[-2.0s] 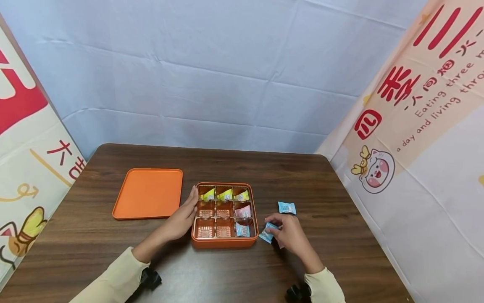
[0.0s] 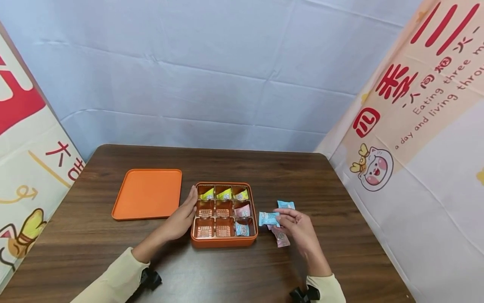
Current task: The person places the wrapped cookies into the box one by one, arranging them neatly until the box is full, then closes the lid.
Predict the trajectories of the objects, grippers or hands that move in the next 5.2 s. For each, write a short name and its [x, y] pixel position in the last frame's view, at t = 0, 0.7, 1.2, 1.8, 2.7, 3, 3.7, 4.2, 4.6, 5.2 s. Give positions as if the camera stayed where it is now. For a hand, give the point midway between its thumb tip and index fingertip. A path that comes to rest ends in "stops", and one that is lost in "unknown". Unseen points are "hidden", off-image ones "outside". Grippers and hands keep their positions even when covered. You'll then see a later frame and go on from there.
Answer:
blue wrapped cookie: [269, 219] [258, 221] [253, 223] [247, 223] [231, 225] [229, 225] [224, 227] [229, 227] stops
right hand: [281, 215] [271, 216] [265, 217] [259, 217] [242, 219] [240, 219] [238, 219] [241, 219] [249, 217] [264, 218]

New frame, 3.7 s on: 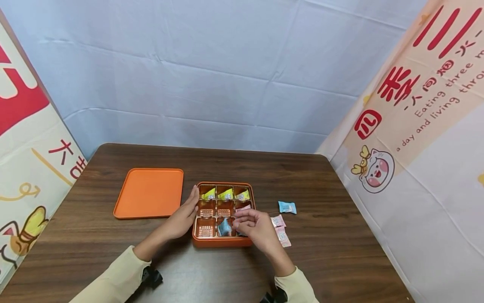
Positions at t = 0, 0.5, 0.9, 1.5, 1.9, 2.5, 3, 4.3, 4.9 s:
right hand: [240, 219] [242, 219] [251, 217] [265, 218] [274, 220] [285, 227] [291, 233] [286, 237] [286, 236]

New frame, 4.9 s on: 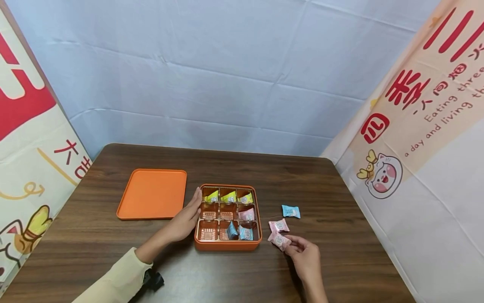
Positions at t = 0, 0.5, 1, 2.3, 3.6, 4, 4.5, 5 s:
pink wrapped cookie: [279, 241] [280, 244] [279, 237] [255, 215] [237, 209] [234, 210] [231, 211] [229, 212]
right hand: [289, 241] [291, 242] [292, 236] [266, 212] [248, 204] [245, 204] stops

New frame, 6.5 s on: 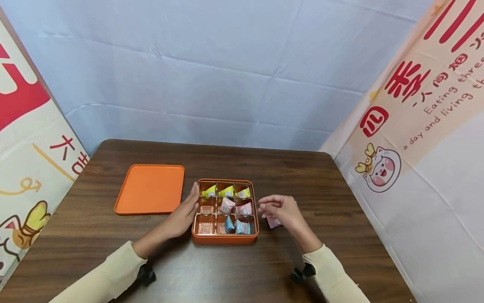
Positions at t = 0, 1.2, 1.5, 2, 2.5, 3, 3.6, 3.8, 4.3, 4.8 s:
right hand: [267, 203] [287, 217] [289, 220] [293, 221] [288, 216] [285, 217] stops

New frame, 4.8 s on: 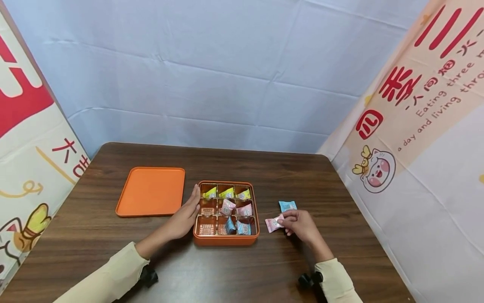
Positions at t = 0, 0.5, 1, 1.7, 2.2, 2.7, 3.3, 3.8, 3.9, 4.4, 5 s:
pink wrapped cookie: [275, 223] [273, 219] [270, 213] [267, 210] [265, 207] [256, 203] [245, 200] [238, 199] [237, 198] [228, 200] [217, 202]
right hand: [285, 220] [284, 217] [281, 212] [278, 208] [276, 206] [267, 202] [257, 198] [250, 196] [248, 196] [239, 196] [228, 198]

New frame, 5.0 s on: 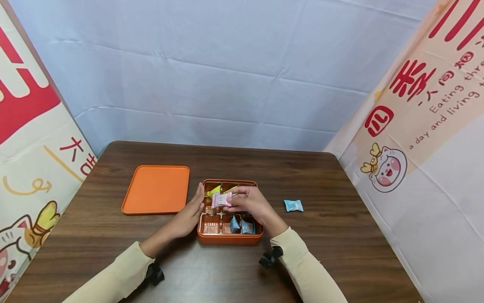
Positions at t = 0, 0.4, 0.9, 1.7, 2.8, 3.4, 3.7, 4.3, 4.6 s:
pink wrapped cookie: [222, 200] [217, 202] [216, 202] [213, 206] stops
right hand: [233, 197] [228, 199] [226, 200] [225, 199] [252, 184] [275, 186] [288, 190] [301, 197] [301, 198]

